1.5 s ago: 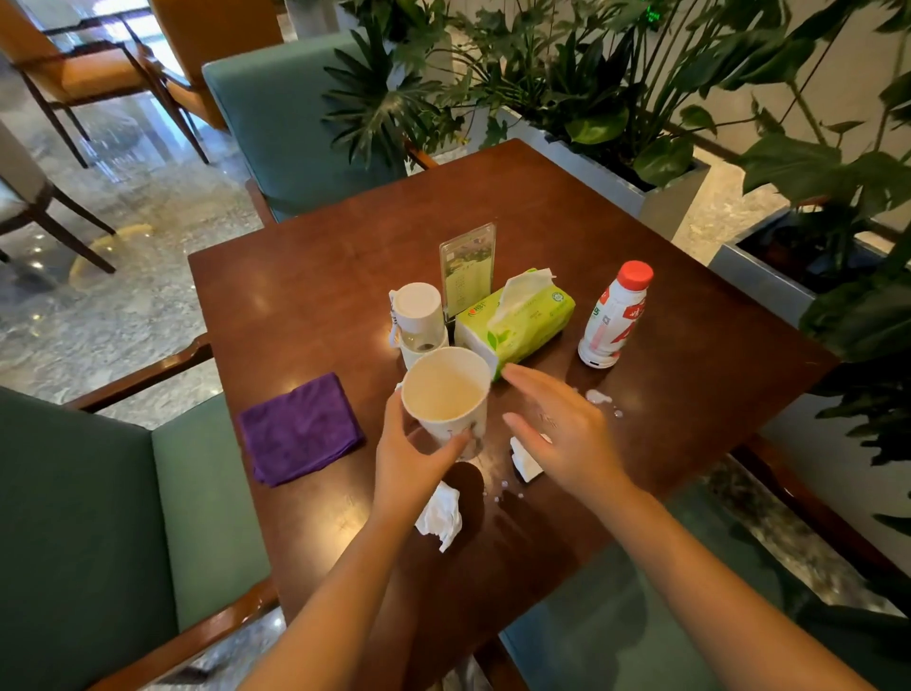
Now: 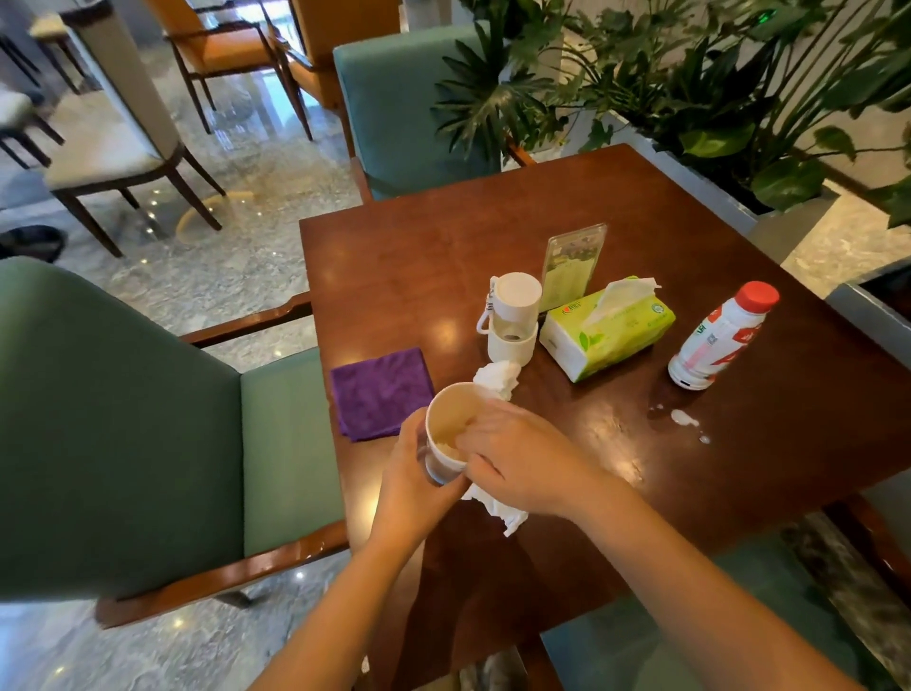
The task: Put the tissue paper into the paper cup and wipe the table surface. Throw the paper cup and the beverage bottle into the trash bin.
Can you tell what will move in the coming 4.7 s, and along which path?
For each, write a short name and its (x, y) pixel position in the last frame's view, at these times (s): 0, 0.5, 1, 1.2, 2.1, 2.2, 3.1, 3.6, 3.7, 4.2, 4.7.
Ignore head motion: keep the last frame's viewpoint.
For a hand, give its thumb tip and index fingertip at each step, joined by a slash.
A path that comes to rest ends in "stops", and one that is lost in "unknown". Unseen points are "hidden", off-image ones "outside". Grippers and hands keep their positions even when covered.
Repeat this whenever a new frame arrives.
white paper cup: (454, 430) (419, 458) (424, 461) (445, 459) (435, 452) (433, 436) (484, 423) (565, 410) (577, 405) (634, 378) (567, 375)
crumpled white tissue: hidden (427, 469) (432, 473) (450, 469) hidden hidden hidden hidden hidden hidden hidden
crumpled white tissue: (498, 509) (483, 489) (528, 483) (505, 426) (438, 452) (435, 441) (475, 432) hidden hidden hidden hidden
crumpled white tissue ball: (497, 379) (497, 379) (497, 379) (497, 379) (497, 379) (497, 379) (522, 380) (580, 394) (594, 390) (640, 369) (569, 369)
left hand: (485, 466)/(447, 406) (438, 495)/(398, 438) (440, 499)/(402, 439) (460, 496)/(424, 429) (450, 484)/(412, 419) (449, 469)/(409, 410) (506, 455)/(471, 394) (592, 447)/(559, 377) (609, 444)/(575, 372) (644, 415)/(629, 348) (582, 414)/(567, 345)
right hand: (470, 448)/(469, 459) (506, 504)/(479, 467) (544, 490)/(526, 481) (507, 439)/(489, 422) (494, 418)/(494, 394) (502, 402)/(499, 369) (540, 404)/(528, 391) (585, 435)/(564, 405) (601, 436)/(585, 406) (767, 346)/(791, 322) (695, 352)/(744, 313)

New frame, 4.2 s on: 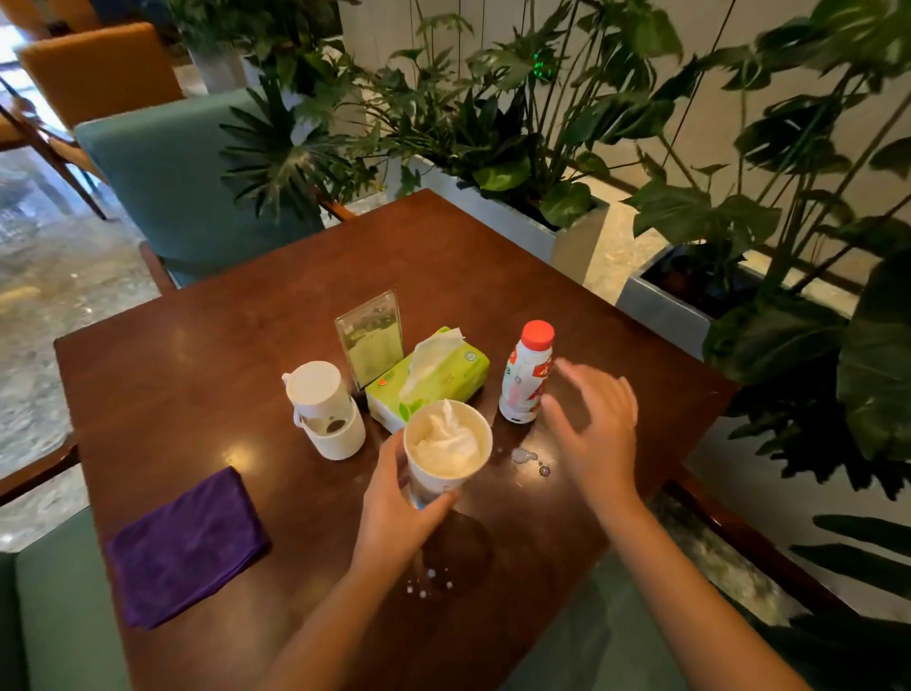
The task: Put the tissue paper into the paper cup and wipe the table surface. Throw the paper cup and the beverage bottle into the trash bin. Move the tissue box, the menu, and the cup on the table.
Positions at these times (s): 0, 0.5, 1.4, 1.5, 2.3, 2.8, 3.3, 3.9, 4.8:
white paper cup: (446, 450) (378, 469) outside outside outside outside outside outside hidden
crumpled white tissue ball: (448, 440) (381, 460) outside outside outside outside outside outside hidden
beverage bottle with red cap: (527, 373) (523, 372) (234, 686) outside outside outside outside outside hidden
left hand: (458, 493)/(421, 431) (399, 512)/(355, 449) outside outside outside outside outside outside (296, 649)/(277, 590)
right hand: (541, 394)/(556, 364) (509, 393)/(539, 344) outside/(245, 636) outside outside outside outside outside (374, 620)/(383, 563)

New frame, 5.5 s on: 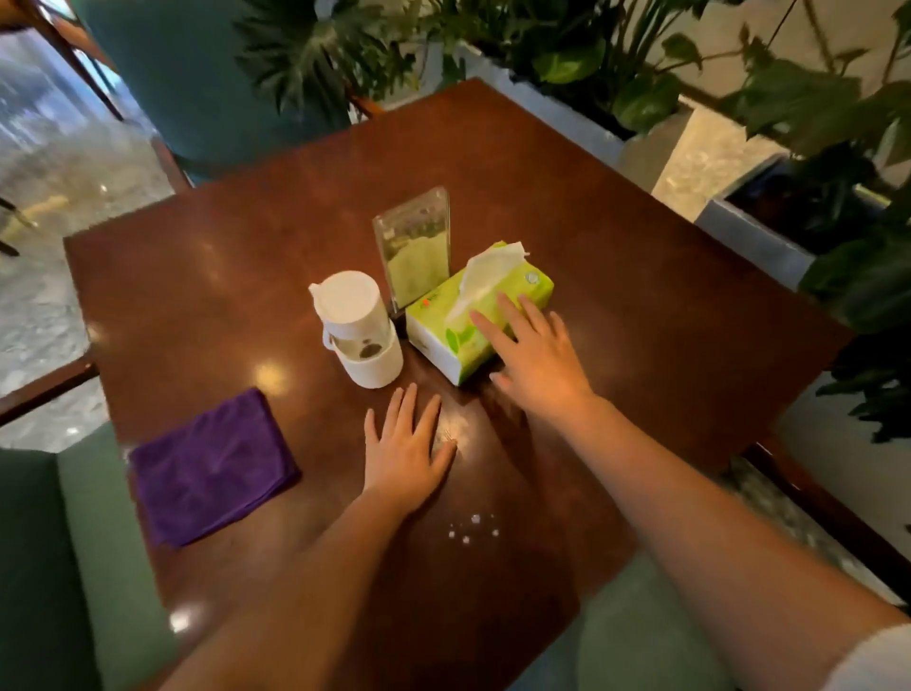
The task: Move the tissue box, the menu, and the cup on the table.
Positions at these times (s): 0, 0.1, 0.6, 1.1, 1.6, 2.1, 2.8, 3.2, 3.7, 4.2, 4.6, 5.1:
green tissue pack: (477, 313) (477, 313) (476, 306) (618, 253) (697, 260) (700, 246) (708, 249) stops
acrylic menu stand: (416, 252) (416, 252) (416, 252) (416, 252) (416, 252) (416, 252) (419, 260) (476, 234) (578, 210) (583, 204) stops
left hand: (451, 433)/(435, 387) (461, 423)/(439, 376) (484, 406)/(437, 357) (493, 407)/(460, 354) stops
right hand: (491, 371)/(476, 309) (492, 368)/(469, 306) (514, 336)/(490, 296) (618, 285)/(614, 246) (668, 309)/(656, 250) (653, 295)/(659, 231) (435, 216)/(411, 183) (520, 175)/(511, 164) (622, 148)/(613, 142) (631, 163)/(617, 116) (491, 234)/(495, 168) (349, 342)/(333, 282)

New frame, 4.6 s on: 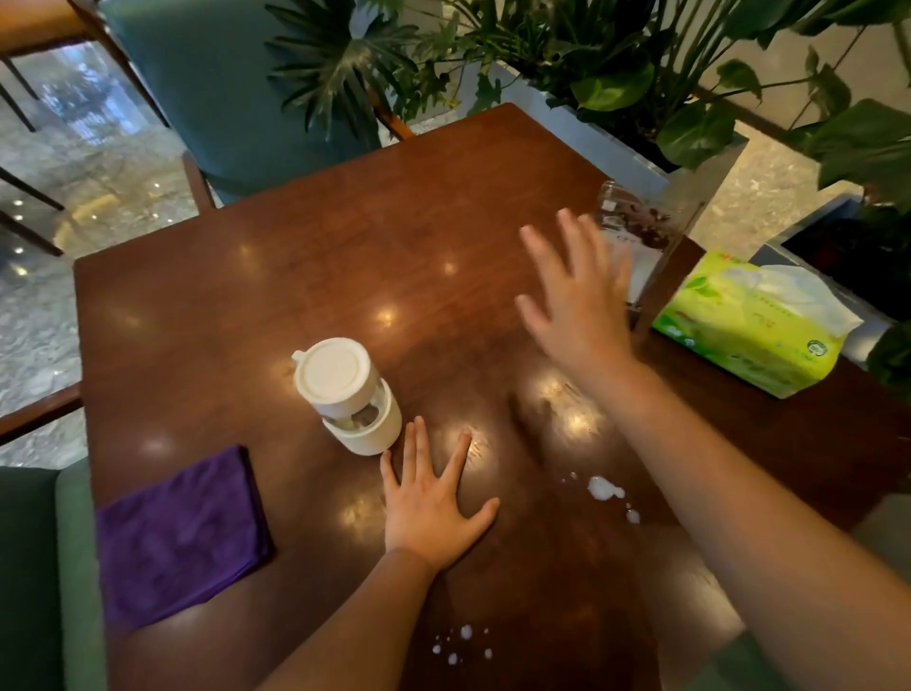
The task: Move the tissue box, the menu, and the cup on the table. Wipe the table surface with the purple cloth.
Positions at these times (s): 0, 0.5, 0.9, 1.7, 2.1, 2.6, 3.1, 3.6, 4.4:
white lidded tumbler with strap: (350, 396) (346, 394) (423, 359) (690, 344) (688, 344) (680, 347) stops
purple cloth: (182, 536) (182, 536) (182, 536) (182, 536) (182, 536) (182, 536) (182, 536) (178, 530) (406, 500)
left hand: (495, 492)/(463, 424) (489, 497)/(459, 426) (494, 494)/(462, 426) (495, 494)/(463, 427) (496, 495)/(462, 427) (422, 506)/(408, 487) (149, 572)/(137, 539) (171, 555)/(171, 510) (392, 502)/(401, 472)
right hand: (506, 303)/(513, 231) (335, 418)/(322, 351) (416, 380)/(432, 316) (687, 340)/(731, 293) (692, 344)/(729, 294) (491, 460)/(489, 437) (207, 554)/(196, 508) (206, 540)/(192, 504) (445, 504)/(438, 471)

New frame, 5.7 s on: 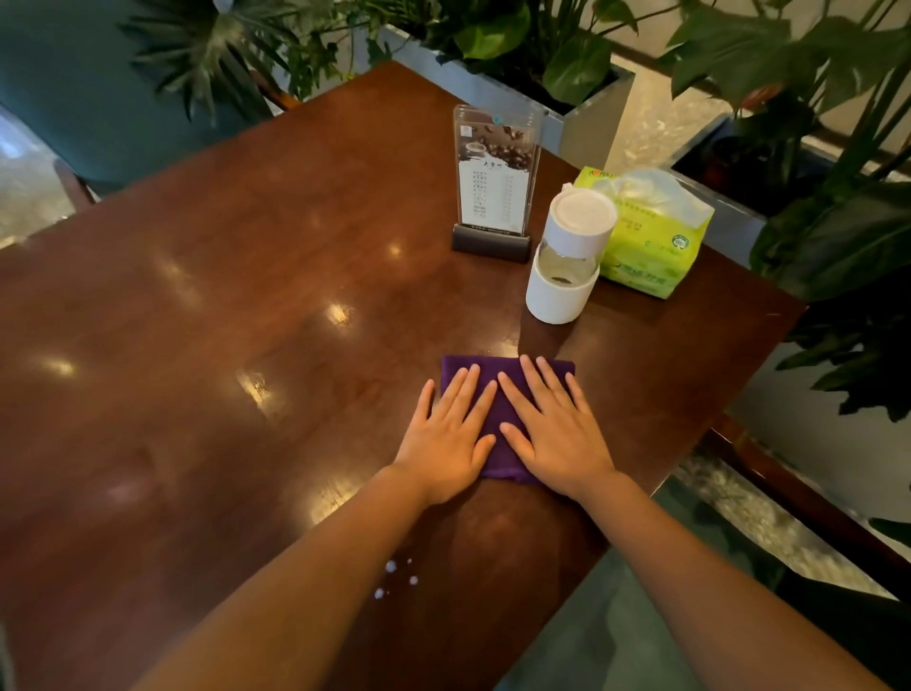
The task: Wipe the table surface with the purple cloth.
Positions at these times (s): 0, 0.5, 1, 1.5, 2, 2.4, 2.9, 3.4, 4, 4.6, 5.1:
purple cloth: (505, 415) (508, 427) (491, 487) (400, 589) (427, 427) outside outside outside outside outside outside
left hand: (493, 429)/(489, 375) (290, 477)/(276, 425) (287, 485)/(272, 433) (284, 483)/(269, 431) (286, 483)/(271, 433) (289, 488)/(275, 435) (280, 545)/(260, 481) outside/(323, 640) outside outside outside
right hand: (502, 419)/(504, 371) (476, 443)/(452, 391) (446, 482)/(451, 431) (353, 591)/(372, 515) (381, 442)/(389, 384) outside/(278, 658) outside/(344, 652) outside/(342, 647) outside outside outside

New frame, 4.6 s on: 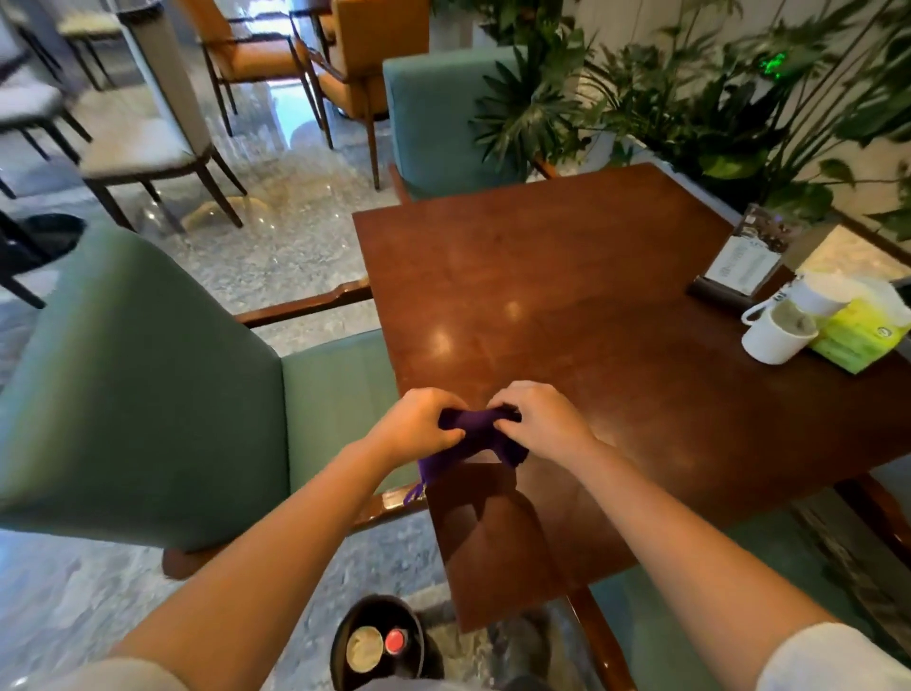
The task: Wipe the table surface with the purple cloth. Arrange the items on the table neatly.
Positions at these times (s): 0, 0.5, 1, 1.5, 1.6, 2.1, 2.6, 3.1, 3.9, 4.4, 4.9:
white lidded tumbler with strap: (793, 319) (793, 319) (793, 319) (793, 319) (793, 319) (793, 319) (793, 319) (793, 319) (771, 307) (598, 273) (564, 272)
purple cloth: (471, 437) (449, 332) (441, 321) (445, 337) stops
left hand: (460, 431)/(470, 414) (434, 322)/(439, 311) (430, 318)/(432, 312) (439, 347)/(435, 321) (443, 349)/(436, 320) (484, 323)/(469, 324) (592, 334)/(586, 324) (635, 359)/(624, 331) (651, 374)/(638, 341) (647, 378)/(633, 345) (649, 376)/(630, 351)
right hand: (494, 418)/(484, 409) (466, 313)/(454, 309) (457, 308)/(447, 308) (458, 337)/(451, 319) (459, 339)/(451, 318) (510, 328)/(514, 323) (639, 338)/(642, 331) (773, 302)/(782, 286) (768, 300)/(765, 269) (604, 278)/(595, 247) (561, 270)/(555, 240)

